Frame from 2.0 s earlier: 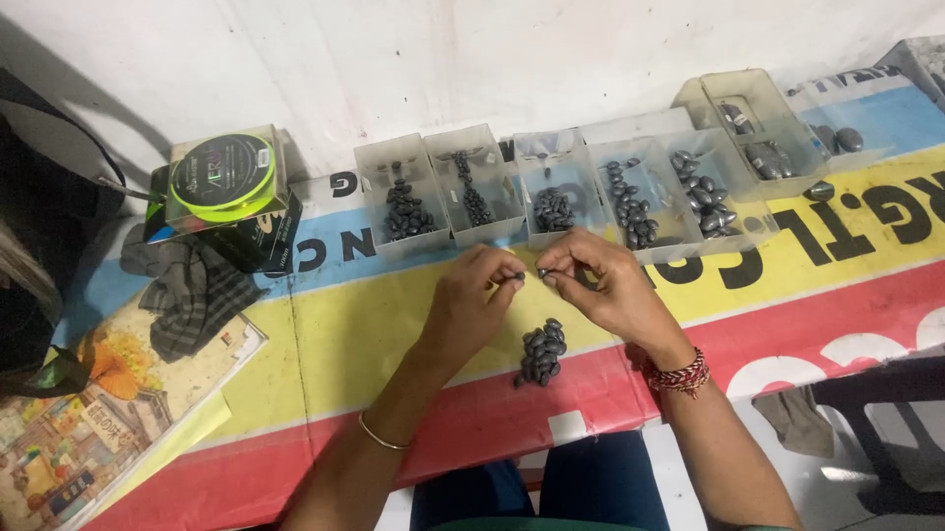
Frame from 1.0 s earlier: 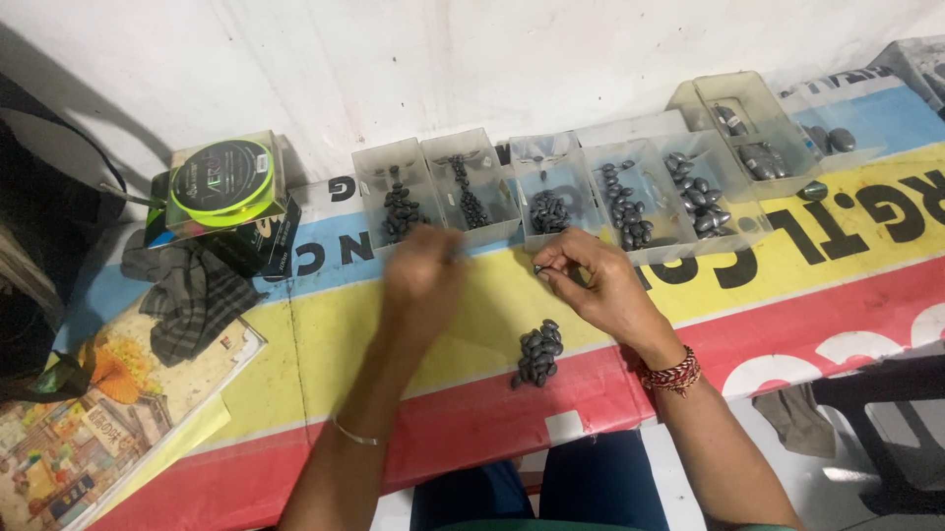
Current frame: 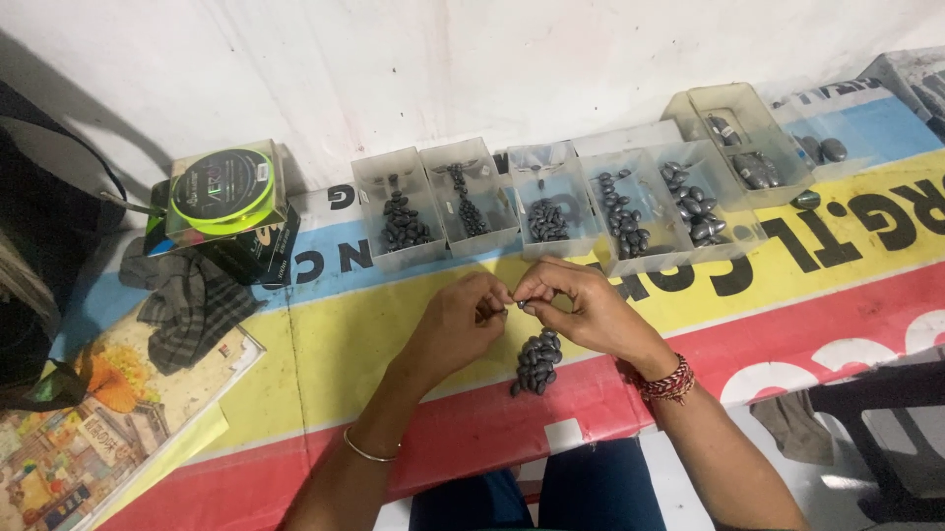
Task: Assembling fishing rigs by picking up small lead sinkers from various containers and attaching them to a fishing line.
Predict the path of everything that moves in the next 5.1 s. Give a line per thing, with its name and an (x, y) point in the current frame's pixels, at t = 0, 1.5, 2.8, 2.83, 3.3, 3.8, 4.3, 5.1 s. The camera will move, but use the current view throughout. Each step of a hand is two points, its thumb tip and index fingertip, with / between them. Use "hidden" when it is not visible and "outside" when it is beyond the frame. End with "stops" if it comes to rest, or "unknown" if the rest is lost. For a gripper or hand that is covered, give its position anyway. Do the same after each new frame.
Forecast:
small oval lead sinker: (523, 304) (538, 277) (530, 290) (531, 288) (538, 280) (535, 284) (529, 288) (541, 273)
left hand: (503, 319)/(505, 304) (536, 333)/(549, 326) (449, 243)/(454, 233) (439, 239)/(442, 228) (536, 337)/(550, 330) (526, 304)/(527, 295) (518, 289)/(520, 278) (486, 274)/(487, 252)
right hand: (525, 309)/(518, 302) (541, 279)/(534, 268) (532, 295)/(526, 281) (532, 295)/(526, 281) (540, 285)/(535, 272) (537, 291)/(528, 276) (531, 294)/(525, 279) (544, 277)/(540, 261)

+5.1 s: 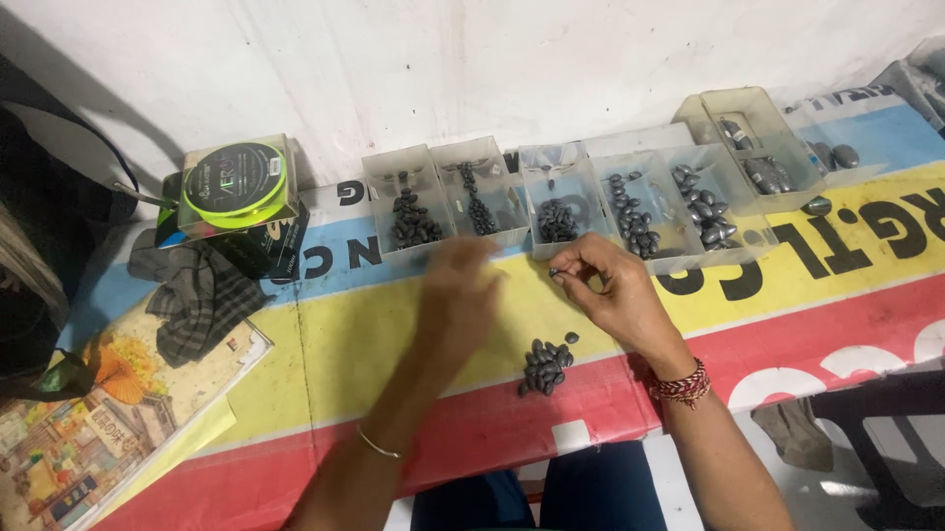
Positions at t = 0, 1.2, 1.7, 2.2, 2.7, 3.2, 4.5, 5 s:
small oval lead sinker: (554, 273) (545, 282) (551, 273) (546, 287) (539, 294) (547, 281) (538, 295) (546, 284)
left hand: (497, 273)/(500, 251) (517, 274)/(516, 259) (519, 313)/(530, 305) (519, 300)/(523, 293) (525, 293)/(530, 286) (471, 255)/(470, 250) (525, 303)/(526, 291) (430, 245)/(426, 214)
right hand: (556, 277)/(554, 261) (547, 289)/(539, 272) (555, 280)/(548, 266) (549, 294)/(540, 281) (540, 301)/(535, 287) (550, 288)/(543, 275) (543, 303)/(536, 288) (547, 290)/(540, 276)

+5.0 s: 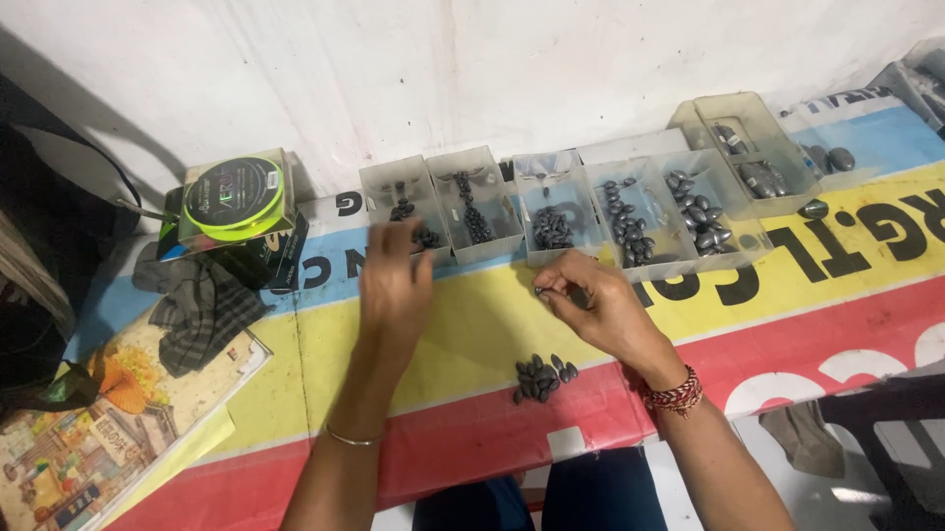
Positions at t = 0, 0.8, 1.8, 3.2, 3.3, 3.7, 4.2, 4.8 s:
left hand: (426, 253)/(421, 223) (520, 320)/(523, 315) (397, 233)/(395, 219) (486, 286)/(490, 279) (439, 246)/(441, 242) (465, 289)/(470, 273) (525, 368)/(525, 366) (520, 318)/(520, 311)
right hand: (541, 296)/(534, 283) (547, 299)/(539, 288) (538, 304)/(530, 292) (533, 314)/(527, 304) (533, 310)/(527, 300) (540, 299)/(536, 287) (538, 308)/(532, 299) (532, 314)/(526, 301)

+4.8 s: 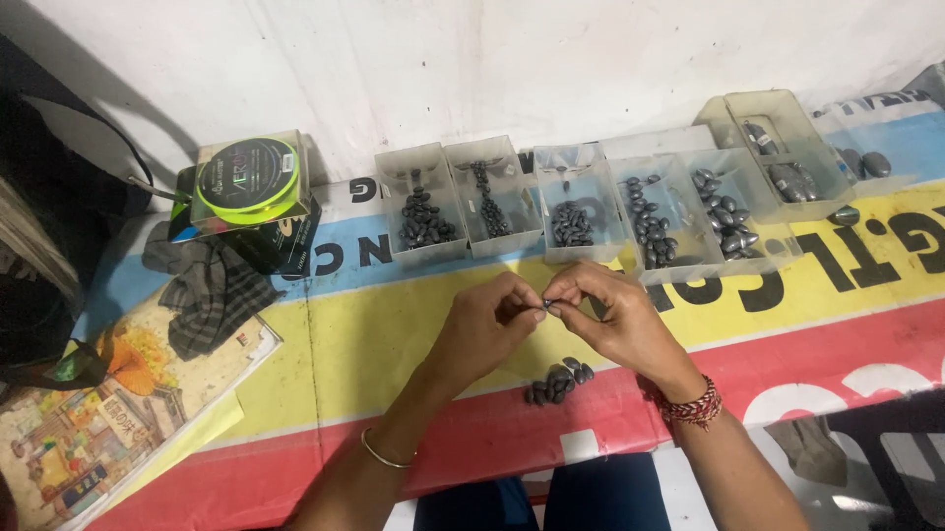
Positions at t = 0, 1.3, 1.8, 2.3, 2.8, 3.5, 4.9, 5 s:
left hand: (537, 315)/(537, 308) (538, 347)/(537, 341) (426, 239)/(428, 228) (543, 386)/(543, 377) (534, 394)/(531, 389) (521, 367)/(530, 372) (424, 241)/(420, 222) (475, 277)/(478, 265)
right hand: (551, 311)/(545, 298) (562, 299)/(554, 289) (555, 300)/(544, 287) (462, 228)/(456, 226) (568, 419)/(557, 393) (550, 407)/(550, 409) (517, 256)/(512, 242) (518, 258)/(518, 248)

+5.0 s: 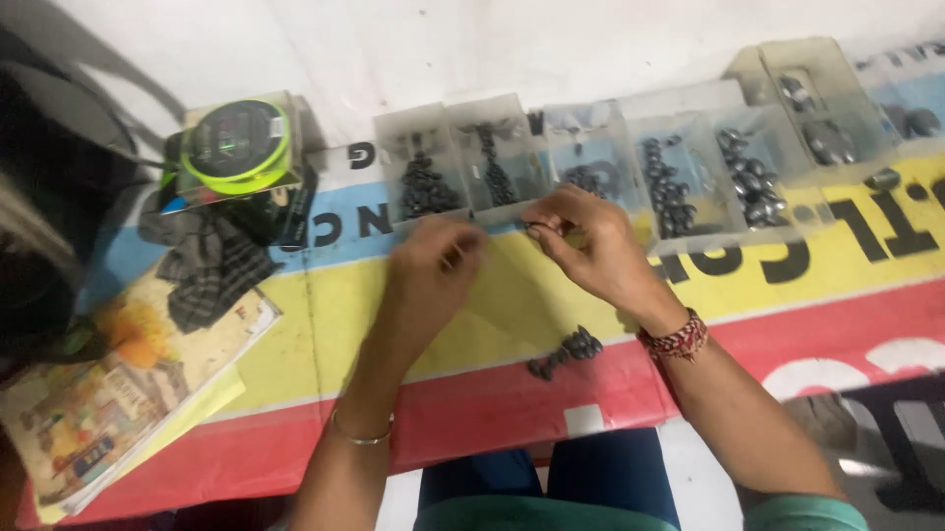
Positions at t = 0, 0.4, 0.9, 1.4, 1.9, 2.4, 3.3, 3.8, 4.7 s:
small oval lead sinker: (527, 226) (535, 233) (518, 252) (531, 238) (545, 242) (545, 246) (548, 233) (543, 245) (553, 235)
small oval lead sinker: hidden (538, 375) (510, 253) hidden hidden hidden hidden hidden hidden
small oval lead sinker: hidden hidden hidden (551, 371) (551, 371) (551, 371) (551, 371) (534, 293) hidden
left hand: (481, 248)/(484, 235) (536, 384)/(536, 368) (509, 256)/(515, 242) (421, 200)/(425, 182) (565, 358)/(554, 343) (545, 324)/(543, 315) (502, 298)/(509, 288) (527, 302)/(535, 286) (507, 269)/(510, 262)
right hand: (527, 227)/(526, 217) (534, 236)/(528, 227) (519, 255)/(508, 245) (531, 242)/(522, 229) (546, 244)/(540, 235) (544, 248)/(537, 239) (550, 234)/(542, 220) (546, 248)/(538, 236) (551, 235)/(544, 225)

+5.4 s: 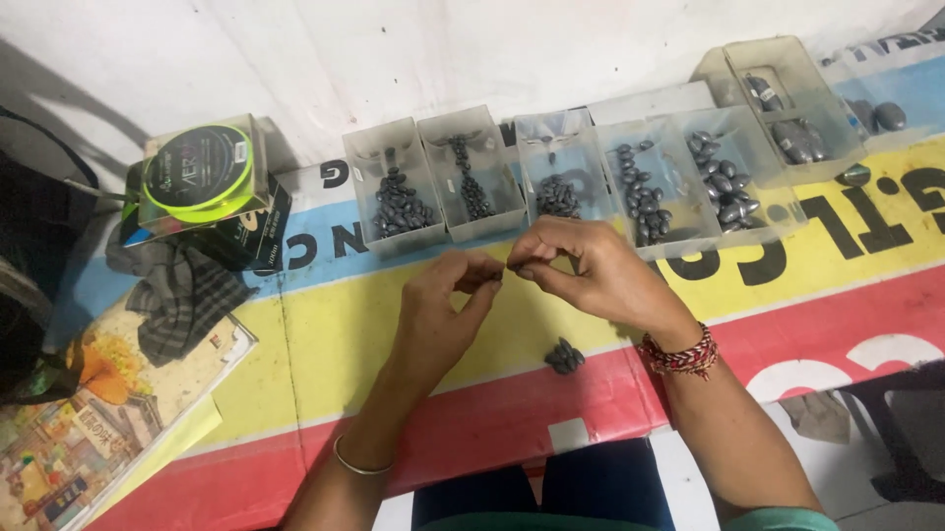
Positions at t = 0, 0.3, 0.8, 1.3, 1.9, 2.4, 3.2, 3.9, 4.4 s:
small oval lead sinker: (514, 267) (510, 271) (524, 244) (535, 244) (511, 265) (531, 237) (531, 245) (518, 260) (522, 250)
small oval lead sinker: hidden hidden hidden hidden hidden hidden (535, 311) (456, 236) hidden
left hand: (493, 280)/(501, 268) (497, 279)/(502, 265) (422, 231)/(423, 217) (543, 347)/(543, 340) (497, 271)/(507, 253) (440, 238)/(443, 230) (535, 320)/(540, 307) (456, 240)/(459, 232) (409, 223)/(407, 208)
right hand: (520, 273)/(508, 264) (512, 277)/(504, 266) (528, 249)/(522, 234) (534, 245)/(527, 233) (514, 271)/(506, 253) (537, 240)/(528, 225) (537, 247)/(527, 231) (522, 266)/(508, 254) (528, 252)/(515, 241)

